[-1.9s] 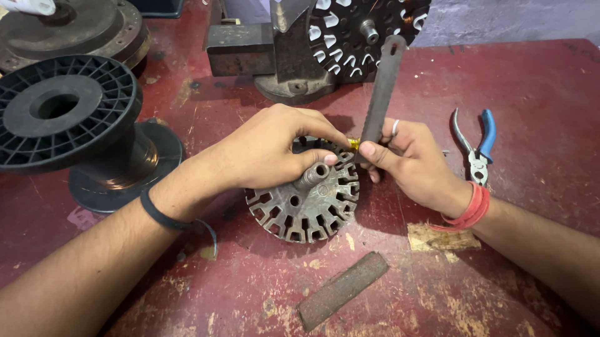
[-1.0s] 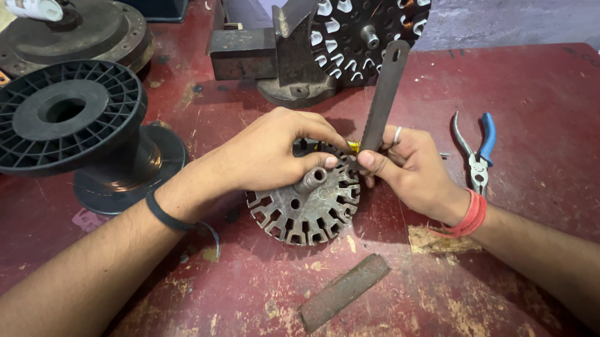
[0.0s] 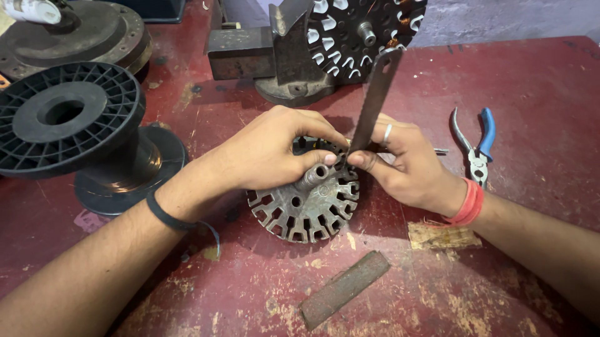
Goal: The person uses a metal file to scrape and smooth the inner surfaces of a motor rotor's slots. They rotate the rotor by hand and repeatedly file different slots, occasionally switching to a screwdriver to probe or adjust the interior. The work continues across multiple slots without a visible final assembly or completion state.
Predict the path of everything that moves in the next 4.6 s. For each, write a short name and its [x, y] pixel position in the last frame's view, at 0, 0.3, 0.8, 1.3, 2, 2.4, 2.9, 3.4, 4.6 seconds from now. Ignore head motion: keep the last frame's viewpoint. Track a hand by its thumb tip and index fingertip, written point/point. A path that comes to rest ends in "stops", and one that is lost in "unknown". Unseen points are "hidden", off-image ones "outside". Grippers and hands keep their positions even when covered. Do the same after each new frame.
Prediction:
flat steel saw blade with a hole at one end: [373, 104] [377, 106] [383, 115] [387, 117] [404, 99] [393, 102] [397, 104] [400, 101] [364, 103]
left hand: [332, 162]/[343, 144] [331, 162]/[341, 141] [332, 161]/[342, 140] [332, 160]/[342, 140] [332, 161]/[346, 134] [328, 152]/[336, 134] [328, 151]/[332, 134] [329, 152]/[332, 134] [326, 161]/[342, 141]
right hand: [350, 157]/[349, 149] [352, 157]/[350, 147] [352, 161]/[353, 150] [352, 164]/[353, 157] [370, 148]/[365, 143] [366, 142]/[361, 140] [359, 147]/[357, 146] [359, 144]/[358, 139] [352, 154]/[342, 149]

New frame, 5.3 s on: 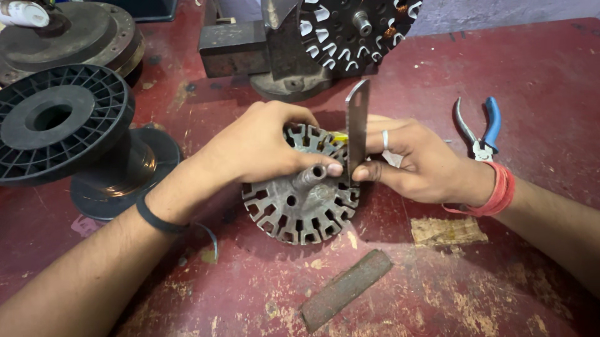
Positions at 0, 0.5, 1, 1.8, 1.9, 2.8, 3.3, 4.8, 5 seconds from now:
left hand: [335, 171]/[315, 134] [332, 172]/[321, 145] stops
right hand: [354, 177]/[340, 164] [358, 176]/[342, 167] [364, 175]/[355, 172] [357, 170]/[344, 156] [357, 172]/[343, 153] [357, 177]/[347, 173] [353, 176]/[344, 170] [357, 178]/[351, 172] [355, 179]/[352, 171]

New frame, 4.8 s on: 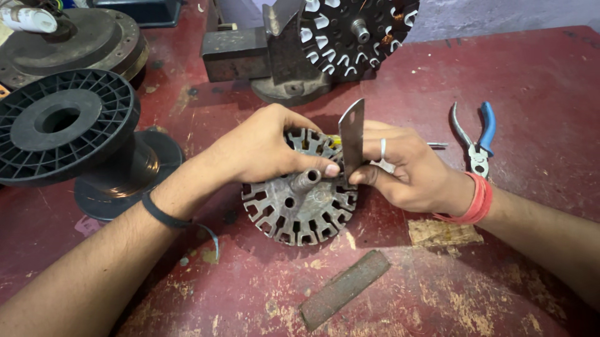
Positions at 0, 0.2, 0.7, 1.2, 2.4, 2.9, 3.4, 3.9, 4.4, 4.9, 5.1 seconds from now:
flat steel saw blade with a hole at one end: [352, 141] [362, 141] [361, 137] [447, 88] [415, 135] [414, 135] [416, 136] [414, 134] [439, 123] [407, 125] [384, 173]
left hand: [332, 173]/[323, 147] [332, 174]/[323, 149] [333, 175]/[324, 150] [332, 175]/[324, 148] [333, 177]/[334, 140] [332, 174]/[331, 138] [334, 174]/[332, 138] [333, 173]/[330, 139] [332, 173]/[330, 139] [328, 164]/[331, 141] [326, 165]/[334, 144]
right hand: [356, 178]/[350, 173] [355, 180]/[351, 172] [356, 177]/[354, 166] [393, 132]/[390, 132] [374, 170]/[361, 181] [368, 182]/[359, 182] [369, 179]/[362, 178] [365, 179]/[360, 180] [380, 175]/[375, 175] [408, 166]/[395, 168] [396, 182]/[385, 178]

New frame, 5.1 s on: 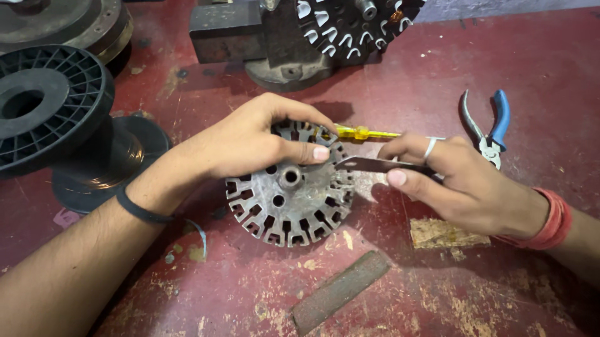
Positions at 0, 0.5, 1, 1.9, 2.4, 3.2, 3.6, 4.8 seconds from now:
flat steel saw blade with a hole at one end: [386, 166] [374, 175] [358, 174] [367, 173] [371, 171] [370, 170] [373, 171] [366, 182]
left hand: [325, 158]/[335, 134] [328, 160]/[340, 132] [330, 163]/[346, 138] stops
right hand: [399, 176]/[388, 172] [381, 182]/[373, 168] [361, 182]/[368, 170] [362, 184]/[370, 172] [365, 183]/[372, 173] [369, 180]/[375, 175] [378, 177]/[380, 177] [379, 190]/[365, 170]

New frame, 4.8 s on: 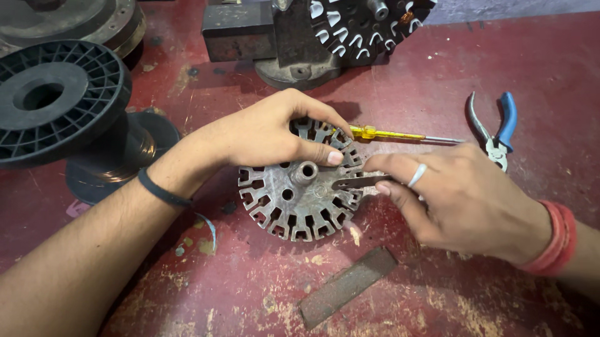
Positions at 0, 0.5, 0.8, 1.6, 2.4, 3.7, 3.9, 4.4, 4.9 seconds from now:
flat steel saw blade with a hole at one end: [375, 181] [360, 180] [355, 179] [363, 178] [360, 179] [365, 180] [359, 179] [355, 176] [363, 178]
right hand: [387, 189]/[374, 169] [389, 204]/[345, 157] [386, 206]/[343, 156] [411, 204]/[353, 160] [402, 200]/[349, 156] [412, 204]/[357, 158] [404, 201]/[354, 159] [398, 200]/[351, 159] [407, 201]/[359, 158]

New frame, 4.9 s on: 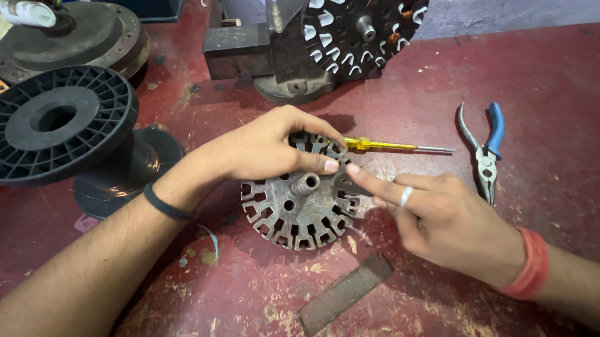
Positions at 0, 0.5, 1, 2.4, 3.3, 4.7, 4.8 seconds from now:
flat steel saw blade with a hole at one end: [358, 187] [365, 193] [411, 189] [432, 141] [397, 154] [376, 190] [375, 192]
right hand: [402, 209]/[353, 169] [406, 210]/[357, 175] [404, 206]/[376, 171] [427, 183]/[430, 142] [426, 176]/[412, 146] [401, 211]/[363, 178] [398, 212]/[360, 182]

